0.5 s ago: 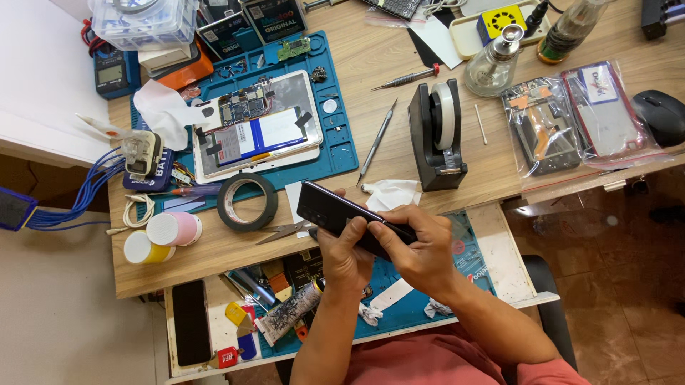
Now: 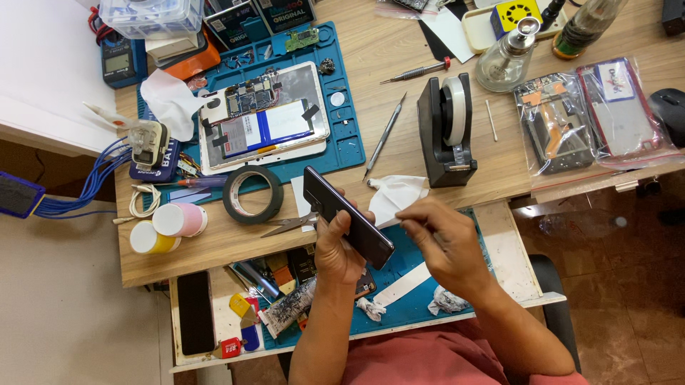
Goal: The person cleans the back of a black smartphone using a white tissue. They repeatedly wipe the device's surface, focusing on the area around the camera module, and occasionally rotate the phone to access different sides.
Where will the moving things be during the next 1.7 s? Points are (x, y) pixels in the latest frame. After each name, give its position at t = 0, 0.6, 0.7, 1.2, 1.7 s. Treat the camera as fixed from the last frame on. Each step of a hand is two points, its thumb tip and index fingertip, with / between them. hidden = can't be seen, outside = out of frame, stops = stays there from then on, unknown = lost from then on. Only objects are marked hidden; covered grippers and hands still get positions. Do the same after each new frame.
left hand: (349, 216)/(339, 192) (355, 221)/(349, 193) (354, 219)/(348, 191) (354, 216)/(350, 188) (364, 220)/(351, 200)
right hand: (408, 215)/(395, 218) (429, 217)/(411, 212) (453, 205)/(442, 200) (464, 162)/(477, 150) (463, 151)/(461, 153)

